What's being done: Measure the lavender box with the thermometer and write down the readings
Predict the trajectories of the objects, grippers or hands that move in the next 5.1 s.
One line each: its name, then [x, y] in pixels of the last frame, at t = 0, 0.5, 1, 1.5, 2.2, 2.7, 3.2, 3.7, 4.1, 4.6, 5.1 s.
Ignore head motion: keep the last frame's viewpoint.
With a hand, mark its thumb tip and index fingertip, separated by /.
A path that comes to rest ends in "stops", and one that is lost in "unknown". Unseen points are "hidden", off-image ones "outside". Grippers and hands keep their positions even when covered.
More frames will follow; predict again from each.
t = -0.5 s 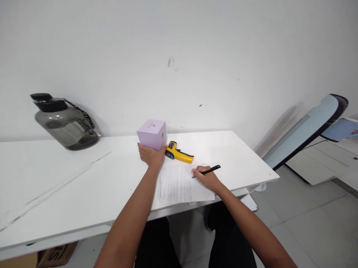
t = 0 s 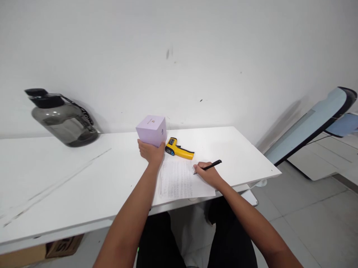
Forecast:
black pen: [209, 167] [208, 166] [209, 166] [215, 166] [187, 138] [193, 141] [188, 140] [188, 141] [188, 141] [187, 141] [186, 143]
right hand: [193, 166]/[197, 175] [194, 165]/[197, 174] [194, 166]/[199, 174] [200, 156]/[199, 163] [197, 138]/[195, 139] [195, 138]/[199, 133] [189, 136]/[194, 131] [189, 137]/[192, 133] [190, 137]/[192, 132] [189, 137]/[191, 131] [187, 139]/[189, 132]

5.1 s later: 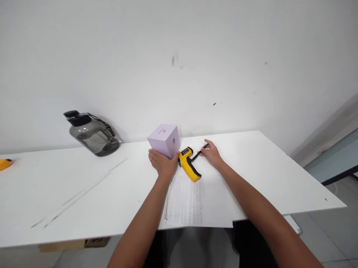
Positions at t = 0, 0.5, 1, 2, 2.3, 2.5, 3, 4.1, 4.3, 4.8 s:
black pen: [200, 152] [200, 151] [200, 152] [199, 152] [199, 153] [199, 153] [199, 153] [205, 144] [207, 147] [205, 154]
left hand: [177, 152]/[150, 148] [190, 165]/[175, 149] [193, 170]/[183, 154] [192, 170]/[183, 154] [192, 170]/[183, 154] [193, 171]/[183, 154] [193, 170]/[183, 154] [192, 170]/[183, 154] [192, 170]/[183, 154] [178, 155]/[173, 150]

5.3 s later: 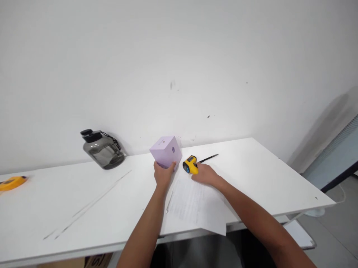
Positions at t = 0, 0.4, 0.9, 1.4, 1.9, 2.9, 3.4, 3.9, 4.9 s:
lavender box: [166, 151] [171, 153] [174, 154] [174, 154] [167, 151] [167, 150] [163, 151] stops
yellow infrared thermometer: [191, 165] [193, 157] [191, 160] [192, 159] [194, 154] [194, 154] [190, 157] [179, 166] [182, 157]
black pen: [208, 159] [208, 159] [208, 159] [208, 159] [208, 159] [208, 159] [208, 159] [208, 159] [225, 205]
left hand: [174, 161]/[159, 160] [170, 159]/[168, 162] [177, 163]/[170, 160] [178, 164]/[170, 159] [176, 162]/[160, 159] [174, 162]/[158, 158] [177, 166]/[173, 157] [190, 172]/[186, 168] [191, 165]/[184, 161]
right hand: [193, 178]/[194, 171] [189, 163]/[190, 163] [187, 166]/[189, 166] [186, 167]/[187, 163] [188, 165]/[191, 155] [187, 166]/[191, 156] [185, 170]/[189, 156] [182, 179]/[180, 160] [210, 182]/[209, 170]

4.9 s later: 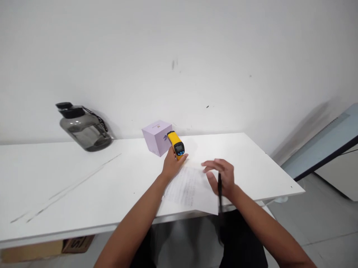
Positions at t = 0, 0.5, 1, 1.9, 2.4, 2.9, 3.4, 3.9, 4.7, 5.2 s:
lavender box: [157, 138] [157, 138] [157, 138] [157, 138] [157, 138] [157, 138] [157, 138] [157, 138] [157, 138] [165, 140]
yellow infrared thermometer: [177, 145] [179, 144] [179, 144] [179, 144] [179, 144] [179, 145] [178, 145] [182, 149] [187, 149] [187, 151]
black pen: [220, 190] [218, 179] [214, 179] [216, 178] [216, 180] [221, 182] [192, 159] [194, 150] stops
left hand: [186, 154]/[178, 149] [187, 155]/[177, 145] [187, 155]/[178, 145] [187, 155]/[178, 145] [187, 155]/[178, 145] [187, 155]/[178, 145] [187, 157]/[178, 146] [185, 166]/[179, 146] [164, 150]/[140, 143] [171, 152]/[158, 147]
right hand: [207, 169]/[207, 158] [198, 178]/[204, 186] [196, 179]/[201, 189] [197, 178]/[201, 187] [198, 179]/[203, 188] [199, 171]/[201, 179] [197, 152]/[190, 147] [176, 161]/[178, 152] [181, 154]/[183, 154] [179, 156]/[182, 155]

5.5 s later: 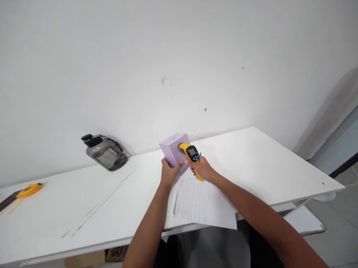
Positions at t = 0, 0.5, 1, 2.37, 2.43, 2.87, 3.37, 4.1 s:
lavender box: [175, 151] [173, 151] [174, 152] [163, 149] [163, 150] [163, 150] [163, 150] [160, 152]
yellow infrared thermometer: [192, 158] [192, 157] [193, 157] [199, 146] [198, 146] [197, 147] [195, 148] [186, 158]
left hand: [181, 161]/[170, 157] [179, 161]/[170, 157] [180, 161]/[170, 158] [173, 160]/[156, 160] [173, 160]/[156, 160] [173, 160]/[157, 159] [174, 158]/[149, 154] [197, 175]/[183, 154]
right hand: [183, 163]/[187, 162] [184, 162]/[189, 163] [185, 163]/[190, 163] [192, 152]/[196, 148] [192, 152]/[196, 149] [191, 153]/[195, 150] [189, 155]/[194, 150] [184, 163]/[185, 150]

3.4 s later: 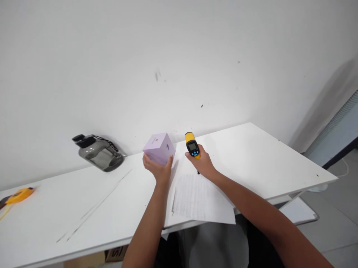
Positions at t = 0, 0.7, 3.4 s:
yellow infrared thermometer: [192, 146] [183, 156] [179, 156]
black pen: [198, 171] hidden [207, 168]
left hand: [171, 157]/[145, 154] [194, 173]/[180, 152] [174, 151]/[181, 155]
right hand: [186, 153]/[191, 148] [181, 162]/[182, 148] [202, 166]/[205, 165]

